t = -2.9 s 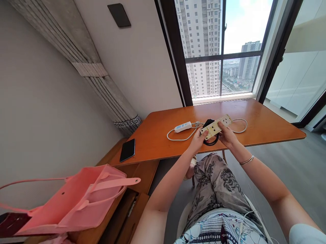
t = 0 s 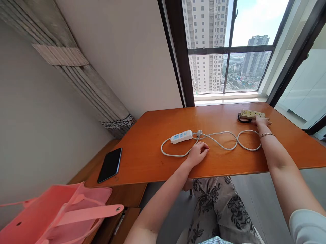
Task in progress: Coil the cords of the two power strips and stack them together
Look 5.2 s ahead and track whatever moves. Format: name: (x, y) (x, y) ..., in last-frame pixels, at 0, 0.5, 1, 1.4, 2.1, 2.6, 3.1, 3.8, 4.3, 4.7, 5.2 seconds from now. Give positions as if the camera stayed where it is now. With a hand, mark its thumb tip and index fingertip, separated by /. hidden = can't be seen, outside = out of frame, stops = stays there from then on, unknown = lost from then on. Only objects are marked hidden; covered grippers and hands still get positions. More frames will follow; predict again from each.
white power strip with light gray cord: (181, 137) (181, 137) (181, 137) (180, 141) (198, 164) (201, 180) (196, 185) (165, 147) (161, 159) (181, 168) (195, 173)
left hand: (207, 150)/(208, 150) (207, 149)/(208, 150) (205, 148)/(208, 148) (199, 143)/(203, 137) (202, 135)/(199, 143) (194, 141)/(204, 136) (149, 132)/(154, 153) (111, 130)/(113, 135) (117, 128)/(121, 134) (150, 127)/(153, 139) (159, 129)/(166, 136)
right hand: (254, 116)/(265, 119) (233, 125)/(232, 123) (221, 144)/(219, 139) (218, 152)/(217, 153) (230, 152)/(227, 148) (235, 153)/(229, 152) (268, 152)/(262, 150) (285, 155)/(291, 150) (307, 142)/(310, 145) (270, 177)/(260, 158) (215, 188)/(211, 162)

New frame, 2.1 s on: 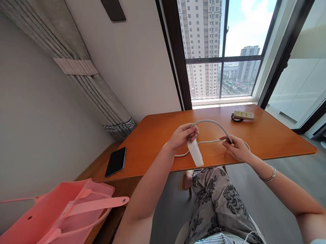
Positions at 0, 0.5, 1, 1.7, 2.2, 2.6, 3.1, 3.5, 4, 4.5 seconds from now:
white power strip with light gray cord: (195, 152) (198, 165) (193, 167) (166, 142) (165, 148) (181, 156) (193, 159) (190, 161) (197, 156) (210, 170)
left hand: (197, 126)/(195, 134) (191, 129)/(199, 127) (158, 122)/(162, 137) (124, 125)/(127, 127) (128, 124)/(133, 127) (156, 121)/(160, 129) (164, 122)/(170, 125) (162, 122)/(172, 124) (195, 132)/(199, 138) (207, 142)/(211, 147)
right hand: (222, 142)/(220, 141) (227, 145)/(223, 145) (253, 142)/(250, 142) (268, 144)/(274, 141) (284, 132)/(288, 135) (256, 162)/(248, 148) (210, 173)/(207, 152) (209, 173)/(203, 159) (213, 161)/(209, 159) (213, 141)/(209, 140)

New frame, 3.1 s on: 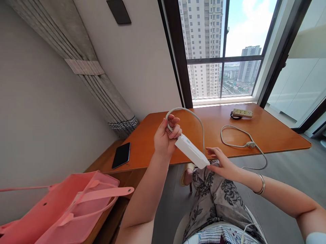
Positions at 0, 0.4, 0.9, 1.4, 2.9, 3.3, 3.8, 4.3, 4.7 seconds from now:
white power strip with light gray cord: (192, 152) (189, 153) (196, 148) (208, 160) (205, 172) (203, 163) (198, 157) (203, 161) (204, 183)
left hand: (166, 116)/(172, 118) (164, 116)/(173, 117) (194, 125)/(198, 131) (205, 134)/(209, 140) (187, 132)/(190, 143) (176, 123)/(189, 131) (184, 133)/(187, 139) (198, 137)/(199, 140) (204, 139)/(206, 150)
right hand: (208, 164)/(205, 146) (207, 165)/(202, 153) (211, 152)/(207, 151) (210, 133)/(206, 132) (219, 136)/(212, 130) (216, 148)/(213, 134) (221, 151)/(213, 145) (210, 153)/(206, 153) (206, 137)/(203, 133)

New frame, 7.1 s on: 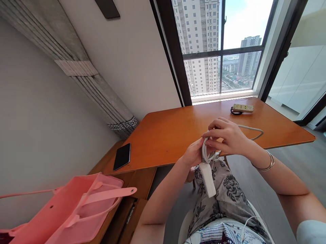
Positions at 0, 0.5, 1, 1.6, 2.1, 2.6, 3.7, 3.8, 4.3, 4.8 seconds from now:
white power strip with light gray cord: (207, 179) (206, 185) (199, 188) (197, 154) (199, 162) (194, 191) (210, 172) (209, 170) (212, 164) (208, 165)
left hand: (205, 135)/(214, 138) (205, 145)/(209, 153) (175, 133)/(187, 146) (181, 133)/(185, 135) (203, 138)/(206, 130) (198, 149)/(202, 157) (196, 131)/(196, 140) (197, 131)/(199, 139) (212, 148)/(211, 145) (201, 140)/(199, 137)
right hand: (206, 141)/(201, 138) (207, 138)/(200, 139) (216, 128)/(209, 126) (214, 156)/(203, 147) (210, 151)/(206, 151) (213, 145)/(208, 139) (218, 123)/(214, 134) (219, 122)/(215, 134) (229, 118)/(222, 129) (224, 126)/(220, 132)

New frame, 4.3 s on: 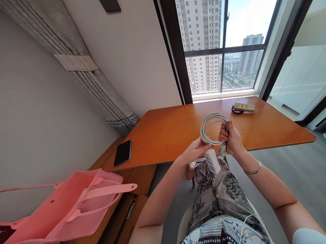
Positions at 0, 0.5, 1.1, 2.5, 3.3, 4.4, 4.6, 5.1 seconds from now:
white power strip with light gray cord: (212, 161) (209, 162) (225, 142) (225, 134) (222, 135) (226, 131) (228, 130) (255, 120)
left hand: (213, 146)/(212, 143) (202, 138)/(200, 135) (213, 141)/(206, 135) (206, 141)/(210, 140) (209, 132)/(211, 132) (209, 131)/(211, 132) (213, 132)/(215, 132) (217, 136)/(216, 135)
right hand: (231, 116)/(223, 127) (226, 124)/(221, 130) (228, 126)/(221, 132) (225, 135)/(224, 135) (223, 136)/(220, 140) (228, 129)/(228, 131) (230, 128)/(233, 128) (256, 118)/(258, 119)

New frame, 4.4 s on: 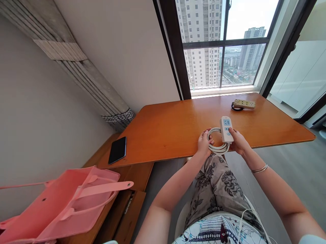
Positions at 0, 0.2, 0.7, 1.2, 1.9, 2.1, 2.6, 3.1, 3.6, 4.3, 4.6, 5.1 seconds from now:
white power strip with light gray cord: (227, 129) (228, 129) (255, 118) (257, 118) (261, 117) stops
left hand: (208, 129)/(210, 130) (212, 130)/(214, 130) (216, 134)/(215, 133) (219, 139)/(218, 139) (219, 139)/(219, 139) (218, 139)/(218, 139) (212, 133)/(212, 130) (186, 126)/(187, 122) (187, 126)/(188, 123) (187, 127)/(188, 125) stops
right hand: (227, 127)/(227, 129) (230, 126)/(233, 125) (256, 116)/(257, 116) unknown

